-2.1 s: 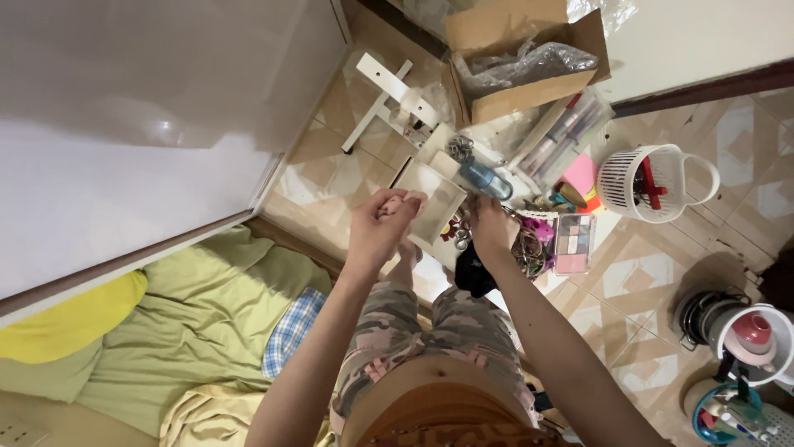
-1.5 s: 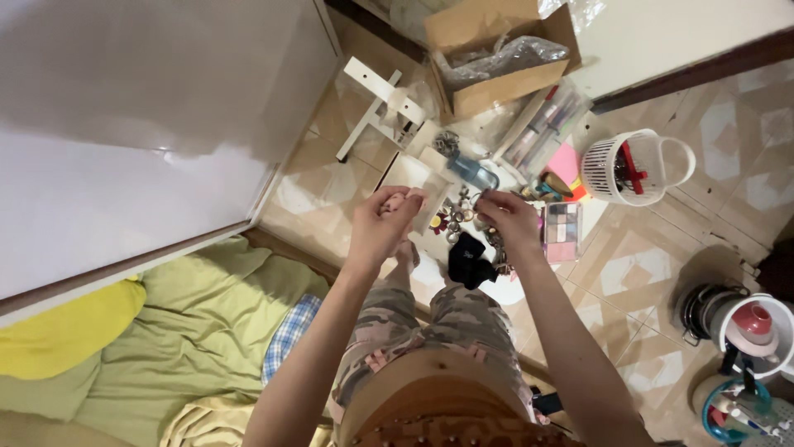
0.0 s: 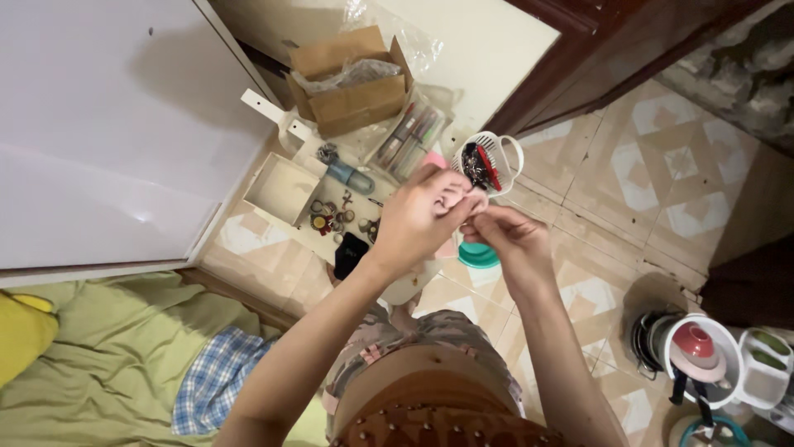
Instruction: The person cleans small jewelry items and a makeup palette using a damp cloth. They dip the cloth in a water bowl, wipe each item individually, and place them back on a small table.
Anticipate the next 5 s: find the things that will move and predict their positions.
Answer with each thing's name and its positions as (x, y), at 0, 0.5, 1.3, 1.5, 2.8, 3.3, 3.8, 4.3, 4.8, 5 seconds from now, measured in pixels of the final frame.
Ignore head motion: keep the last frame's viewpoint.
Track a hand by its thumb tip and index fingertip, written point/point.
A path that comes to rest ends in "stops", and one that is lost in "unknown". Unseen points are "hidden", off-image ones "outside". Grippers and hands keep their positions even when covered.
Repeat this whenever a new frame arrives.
keychain with wooden tag: hidden (474, 204) (488, 193) (477, 195) (487, 220) (476, 207) (475, 206) (487, 197) (481, 188) (480, 190)
pale pink cloth: (457, 199) (446, 200) (451, 201) (455, 223) (474, 208) (464, 184) (459, 176) (448, 211) (433, 191) (434, 190)
left hand: (470, 201)/(461, 191) (466, 196)/(456, 183) (447, 190)/(454, 184) (461, 199)/(470, 209) (487, 210)/(493, 189) (478, 183)/(468, 172) (475, 173)/(474, 160) (467, 216)/(465, 202) (457, 191)/(454, 179) (453, 186)/(446, 167)
right hand: (480, 222)/(475, 212) (477, 206)/(470, 197) (498, 203)/(493, 190) (489, 209)/(487, 196) (493, 211)/(485, 189) (487, 209)/(482, 187) (490, 213)/(484, 191) (501, 203)/(496, 185) (487, 207)/(482, 191) (483, 207)/(475, 194)

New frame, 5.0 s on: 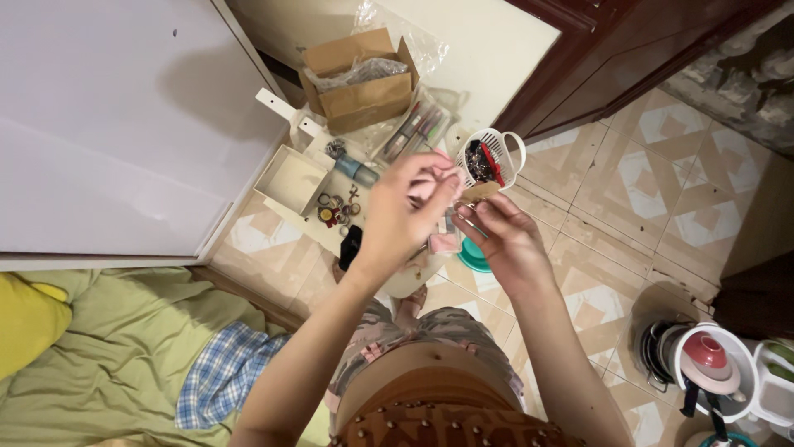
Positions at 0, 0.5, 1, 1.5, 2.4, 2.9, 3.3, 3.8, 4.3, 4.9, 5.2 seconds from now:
keychain with wooden tag: (480, 192) (481, 194) (500, 182) (503, 188) (491, 183) (502, 172) (519, 174) (513, 185) (508, 183) (515, 187) (516, 187)
pale pink cloth: (433, 187) (453, 201) (462, 198) (455, 201) (450, 223) (448, 224) (420, 188) (446, 189) (467, 201) (446, 196) (436, 198)
left hand: (452, 184)/(446, 165) (471, 199)/(468, 186) (482, 198)/(477, 180) (476, 197)/(464, 191) (477, 194)/(481, 198) (469, 222)/(479, 215) (433, 184)/(442, 175) (461, 183)/(464, 174) (480, 197)/(475, 192) (465, 191)/(456, 186) (454, 196)/(447, 191)
right hand: (482, 209)/(475, 196) (487, 204)/(479, 194) (507, 187)/(505, 175) (510, 196)/(505, 189) (499, 190)/(494, 179) (513, 179)/(506, 167) (526, 178)/(521, 168) (521, 188)/(488, 173) (516, 185)/(499, 177) (529, 188)/(517, 190) (530, 188)/(518, 193)

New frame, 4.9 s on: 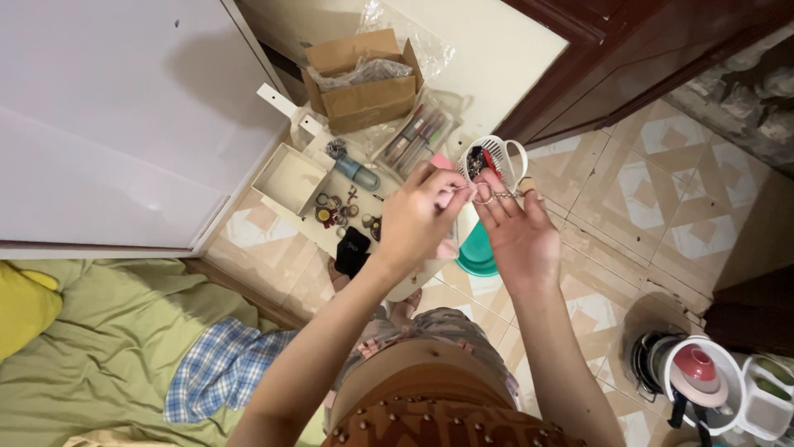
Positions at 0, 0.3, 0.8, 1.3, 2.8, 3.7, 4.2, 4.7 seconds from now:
keychain with wooden tag: (521, 189) (523, 188) (517, 190) (521, 179) (518, 176) (515, 172) (507, 176) (509, 178)
pale pink cloth: (453, 195) (442, 196) (449, 197) (480, 211) (457, 209) (465, 198) (484, 217) (491, 228)
left hand: (473, 190)/(464, 185) (460, 195)/(454, 190) (474, 199)/(466, 187) (484, 225)/(482, 213) (482, 210)/(472, 200) (482, 208)/(479, 197) (490, 221)/(483, 208) (501, 237)/(501, 229)
right hand: (535, 190)/(523, 192) (536, 190)/(525, 195) (525, 193)/(519, 195) (531, 183)/(489, 165) (530, 177)/(502, 159) (527, 174)/(494, 151) (519, 182)/(496, 159) (519, 180)/(489, 157)

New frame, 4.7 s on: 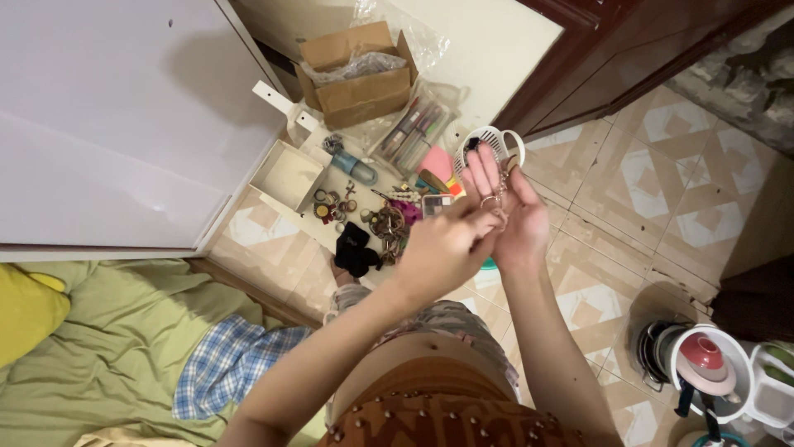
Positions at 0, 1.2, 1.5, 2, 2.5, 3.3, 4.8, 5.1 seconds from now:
keychain with wooden tag: (507, 170) (484, 174) (456, 184) (388, 213) (340, 213) (375, 220) (314, 190) (314, 190)
pale pink cloth: (489, 221) (470, 203) (416, 216) (368, 234) (313, 234) (315, 241) (350, 238) (353, 245)
clear makeup palette: (437, 209) (437, 209) (437, 209) (437, 209) (437, 209) (437, 209) (456, 233) (435, 229)
left hand: (499, 230)/(499, 223) (479, 209)/(477, 201) (431, 203)/(432, 204) (379, 219)/(385, 217) (313, 218)/(324, 220) (320, 216)/(333, 219) (354, 217)/(363, 213) (358, 242)/(369, 235)
right hand: (517, 173)/(487, 150) (498, 181)/(480, 172) (479, 192)/(466, 181) (414, 215)/(404, 212) (369, 220)/(364, 219) (391, 226)/(386, 222) (454, 254)/(480, 248) (449, 248)/(453, 248)

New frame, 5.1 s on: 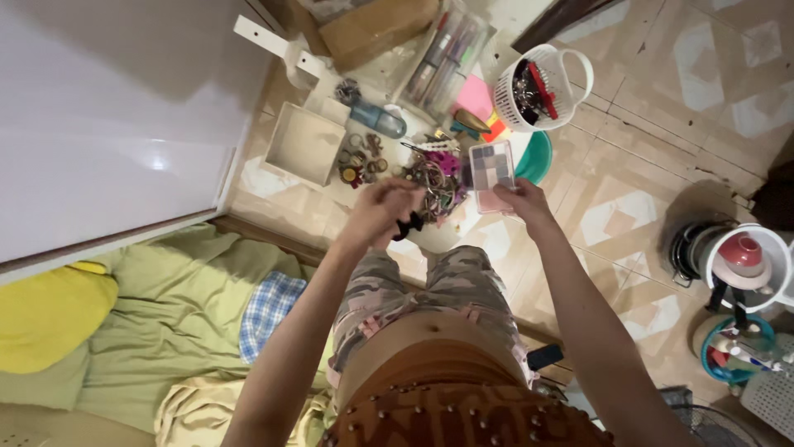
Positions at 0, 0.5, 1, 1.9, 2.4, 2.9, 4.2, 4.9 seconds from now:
pale pink cloth: (399, 205) (420, 227) (418, 214) (413, 225) stops
clear makeup palette: (493, 176) (497, 212) (490, 215) (472, 212) (460, 212) (449, 211) (477, 203) (471, 207)
black cloth: (408, 225) (408, 225) (408, 225) (355, 207) (351, 206) (333, 191) (382, 195) (424, 183)
left hand: (403, 199)/(413, 189) (423, 240)/(418, 216) (431, 228)/(429, 212) (377, 238)/(377, 205) (369, 211)/(361, 196) (347, 168)/(356, 161) (416, 159)/(416, 130) (458, 157)/(455, 139)
right hand: (498, 188)/(501, 185) (508, 220)/(507, 218) (503, 224)/(502, 221) (492, 218)/(491, 212) (484, 216)/(482, 210) (481, 212)/(473, 187) (536, 156)/(476, 155) (535, 155)/(476, 155)

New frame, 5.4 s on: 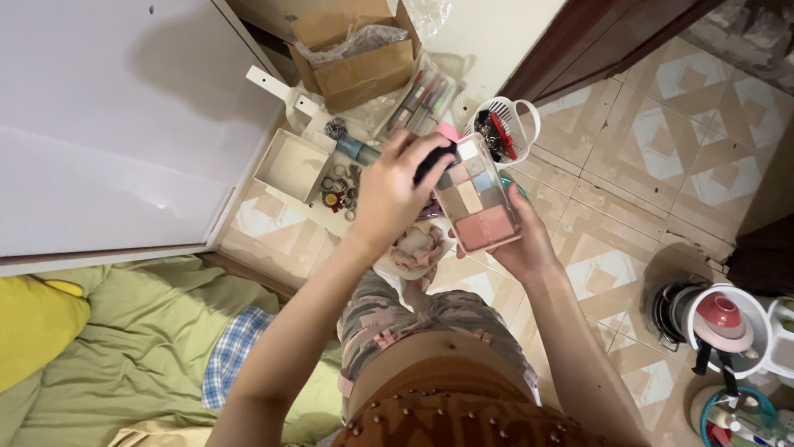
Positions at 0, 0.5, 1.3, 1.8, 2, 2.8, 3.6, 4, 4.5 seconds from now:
clear makeup palette: (474, 195) (467, 199) (473, 196) (462, 194) (468, 198) (459, 178) (465, 175) (470, 183) (461, 181)
black cloth: (432, 161) (446, 172) (420, 162) (470, 196) (450, 170) (490, 210) (476, 214) (424, 179) (475, 211)
left hand: (448, 160)/(443, 145) (465, 170)/(465, 152) (438, 161)/(436, 144) (489, 198)/(487, 180) (466, 164)/(463, 146) (505, 209)/(508, 191) (487, 224)/(491, 203) (436, 180)/(437, 164) (489, 221)/(489, 198)
right hand: (517, 183)/(469, 186) (508, 185)/(473, 187) (512, 183)/(479, 184) (512, 173)/(476, 178) (517, 176)/(476, 174) (530, 169)/(472, 181) (532, 166)/(468, 173) (527, 162)/(465, 175) (503, 174)/(468, 180)

